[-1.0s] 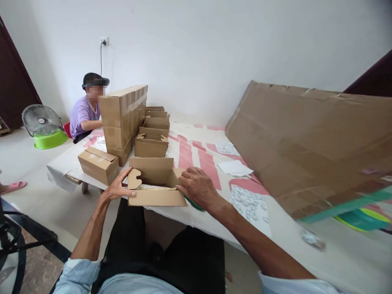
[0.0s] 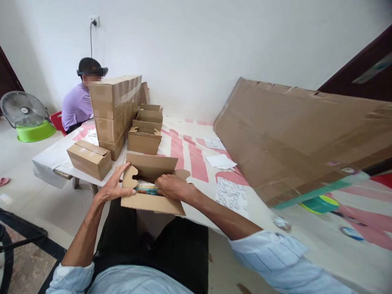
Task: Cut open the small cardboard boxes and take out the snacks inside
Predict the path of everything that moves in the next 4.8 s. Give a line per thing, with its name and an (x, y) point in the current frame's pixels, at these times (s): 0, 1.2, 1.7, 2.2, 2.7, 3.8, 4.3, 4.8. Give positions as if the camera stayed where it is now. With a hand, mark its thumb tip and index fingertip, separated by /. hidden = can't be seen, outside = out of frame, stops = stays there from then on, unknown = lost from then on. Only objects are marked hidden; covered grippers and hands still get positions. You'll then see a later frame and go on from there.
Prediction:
blue snack bag: (149, 189) (159, 150) (149, 131) (147, 139) (153, 126) (146, 148) (144, 148) (144, 145)
left hand: (135, 191)/(131, 162) (143, 150)/(142, 142) (139, 139)/(135, 133) (138, 142)/(133, 139) (139, 130)/(135, 124) (138, 150)/(134, 147) (147, 158)/(146, 156) (146, 151)/(145, 152)
right hand: (158, 190)/(159, 189) (178, 130)/(176, 141) (163, 134)/(163, 138) unknown

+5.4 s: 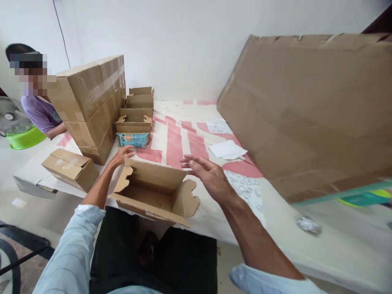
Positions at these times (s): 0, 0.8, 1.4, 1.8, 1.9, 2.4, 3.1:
small brown cardboard box: (154, 194) (151, 196) (177, 198) (164, 197) (138, 185) (124, 181) (130, 172)
left hand: (135, 151)/(134, 148) (119, 222)/(119, 178) (152, 232)/(141, 180) (131, 215)/(128, 184) (114, 203)/(119, 186) (99, 199)/(108, 186) (113, 184)/(112, 173)
right hand: (186, 161)/(182, 158) (191, 192)/(182, 179) (208, 198)/(203, 192) (227, 196)/(203, 189) (228, 199)/(200, 188) (166, 226)/(161, 202) (148, 192)/(147, 175)

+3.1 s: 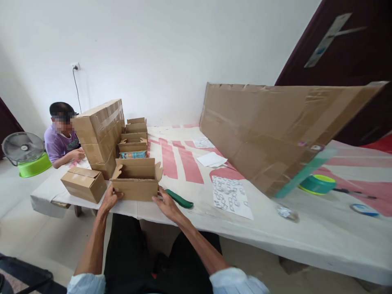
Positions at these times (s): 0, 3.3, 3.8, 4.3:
small brown cardboard box: (136, 180) (131, 157) stops
green utility knife: (178, 198) (172, 195) (173, 189) (172, 191)
right hand: (153, 196)/(151, 183) (180, 201)/(176, 197) (177, 196)/(173, 191) (178, 197)/(174, 192)

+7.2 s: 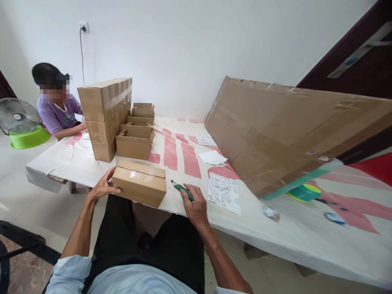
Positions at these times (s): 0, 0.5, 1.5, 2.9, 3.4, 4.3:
green utility knife: (183, 190) hidden hidden (200, 193) (200, 193) (189, 181)
small brown cardboard box: (139, 183) (153, 186) (151, 186) (130, 182) (146, 186) (143, 191)
left hand: (121, 191)/(118, 167) (133, 201)/(128, 168) (139, 201)/(136, 175) (105, 191)/(105, 176) (127, 196)/(119, 169) (127, 199)/(119, 181)
right hand: (182, 191)/(180, 186) (182, 187)/(179, 180) (182, 188)/(176, 182) (159, 192)/(156, 184) (174, 185)/(168, 179) (190, 186)/(187, 183)

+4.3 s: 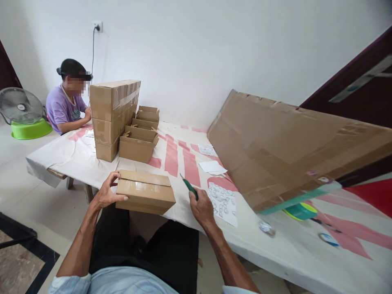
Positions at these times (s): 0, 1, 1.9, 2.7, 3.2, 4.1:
green utility knife: (189, 187) (137, 170) (177, 176) (180, 188) hidden hidden
small brown cardboard box: (145, 193) (144, 192) (150, 191) (147, 185) stops
left hand: (127, 199)/(120, 180) (127, 195)/(124, 173) (133, 195)/(130, 172) (128, 188)/(124, 165) (131, 194)/(127, 163) (132, 191)/(130, 165)
right hand: (190, 191)/(187, 189) (137, 169)/(143, 174) (174, 173)/(178, 178) (183, 192)/(180, 187) (157, 180)/(153, 179) (145, 177)/(141, 179)

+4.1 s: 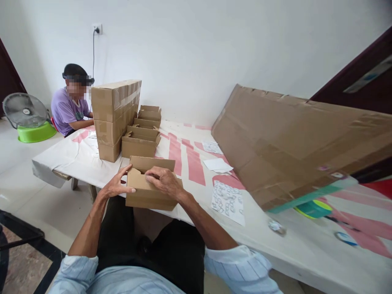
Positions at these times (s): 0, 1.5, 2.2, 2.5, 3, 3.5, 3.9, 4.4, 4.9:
yellow snack box: hidden (150, 183) (154, 183) (153, 182) (161, 164) (163, 160) (157, 159) (147, 138) (145, 139)
left hand: (135, 190)/(133, 165) (138, 195)/(131, 164) (139, 187)/(132, 163) (134, 177)/(130, 162) (130, 172)/(135, 164) (130, 164)/(133, 158) (143, 157)/(142, 147) (140, 140)/(135, 137) (140, 142)/(136, 144)
right hand: (148, 176)/(144, 179) (155, 187)/(152, 188) (160, 189)/(161, 181) (163, 184)/(159, 179) (175, 162)/(169, 153) (180, 153)/(174, 148) (173, 148)/(167, 142) (160, 140)/(155, 137) (156, 138)/(151, 140)

